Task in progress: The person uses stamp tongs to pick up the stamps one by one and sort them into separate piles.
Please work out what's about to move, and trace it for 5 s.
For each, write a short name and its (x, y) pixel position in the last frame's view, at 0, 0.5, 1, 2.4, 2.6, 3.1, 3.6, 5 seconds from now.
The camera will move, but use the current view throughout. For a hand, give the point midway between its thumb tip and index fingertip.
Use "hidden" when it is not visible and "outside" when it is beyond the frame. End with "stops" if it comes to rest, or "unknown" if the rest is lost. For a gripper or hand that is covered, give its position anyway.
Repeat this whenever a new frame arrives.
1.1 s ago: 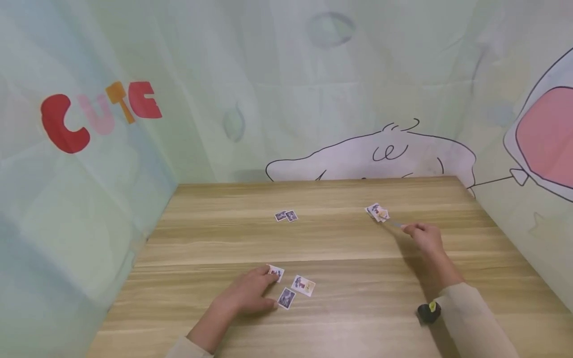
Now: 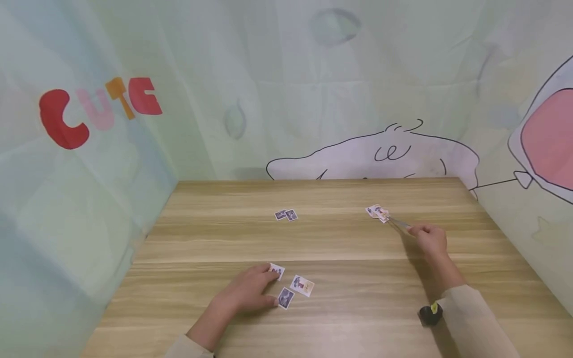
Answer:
metal stamp tongs: (402, 225) (401, 227) (390, 231) (332, 258) (327, 259) (320, 264) (313, 268) (303, 269)
right hand: (397, 228) (396, 231) (383, 235) (331, 259) (326, 262) (319, 265) (312, 268) (303, 268)

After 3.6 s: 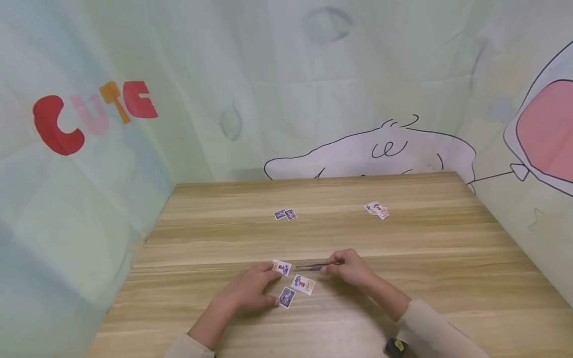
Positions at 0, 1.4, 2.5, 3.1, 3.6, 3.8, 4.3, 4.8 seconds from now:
metal stamp tongs: (313, 266) (304, 268) (316, 265) (330, 257) (343, 250) (349, 248) (357, 241) (372, 234)
cream and purple stamp: (281, 267) (282, 267) (292, 262) (307, 252) (320, 245) (326, 247) (334, 239) (349, 228)
left hand: (269, 284) (270, 284) (275, 288) (283, 290) (285, 291) stops
right hand: (312, 267) (303, 268) (316, 266) (331, 259) (343, 251) (346, 250) (355, 244) (370, 237)

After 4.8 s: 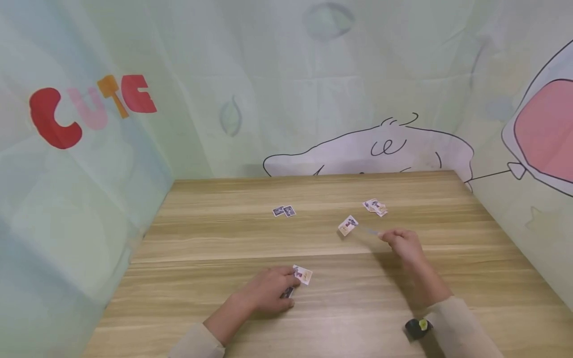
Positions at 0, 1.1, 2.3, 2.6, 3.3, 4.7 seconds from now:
metal stamp tongs: (371, 232) (398, 218) (400, 216) (400, 216) (404, 219) (364, 237)
cream and purple stamp: (347, 226) (377, 209) stops
right hand: (369, 235) (392, 222) (393, 221) (393, 221) (399, 224) (361, 240)

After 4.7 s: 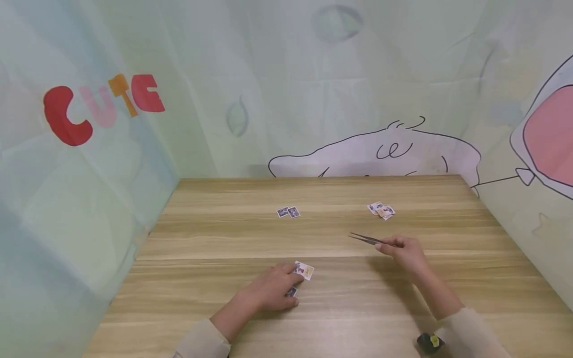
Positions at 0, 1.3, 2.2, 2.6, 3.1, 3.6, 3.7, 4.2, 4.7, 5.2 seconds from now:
metal stamp tongs: (369, 240) (338, 265) (332, 265) (328, 267) (330, 265) (329, 264) stops
right hand: (365, 243) (335, 265) (330, 266) stops

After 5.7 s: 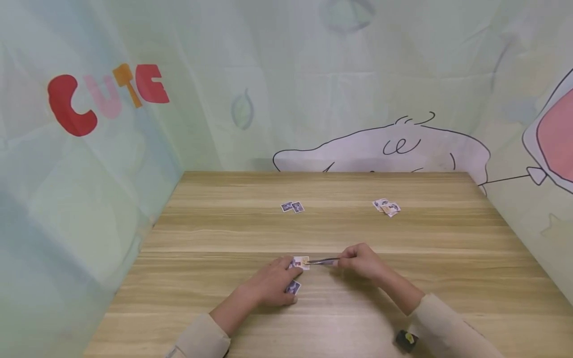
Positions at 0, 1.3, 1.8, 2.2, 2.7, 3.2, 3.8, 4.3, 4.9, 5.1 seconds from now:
metal stamp tongs: (326, 262) (324, 257) (321, 253) (317, 247) (317, 249) (320, 248) (319, 248) (322, 249) (328, 254) (328, 253)
left hand: (289, 281) (286, 281) (281, 278) (280, 275) (280, 272) (280, 275) (282, 274) (284, 275) (288, 274) (289, 274)
right hand: (325, 263) (323, 256) (321, 252) (316, 245) (318, 246) (318, 244) (319, 246) (322, 247) (330, 253) (329, 252)

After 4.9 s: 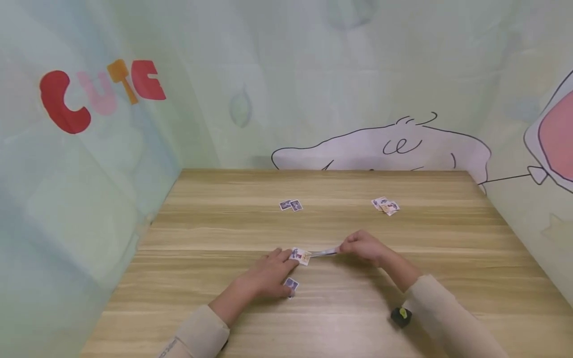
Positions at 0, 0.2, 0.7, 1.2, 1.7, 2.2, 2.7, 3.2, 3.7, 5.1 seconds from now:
metal stamp tongs: (326, 253) (326, 252) (324, 251) (323, 251) (325, 250) (328, 245) (337, 242) (360, 237) (375, 232) (407, 218)
cream and purple stamp: (301, 257) (301, 256) (300, 255) (300, 255) (302, 254) (304, 245) (313, 242) (334, 232) (350, 225) (386, 206)
dark blue stamp: (291, 285) (291, 285) (291, 285) (291, 285) (291, 285) (291, 289) (289, 289) (289, 289) (290, 288) (296, 274)
left hand: (286, 273) (287, 273) (288, 274) (288, 274) (286, 274) (285, 283) (284, 289) (281, 289) (282, 295) (285, 294)
right hand: (328, 252) (327, 251) (324, 250) (324, 249) (326, 249) (330, 243) (338, 242) (359, 239) (373, 237) (402, 222)

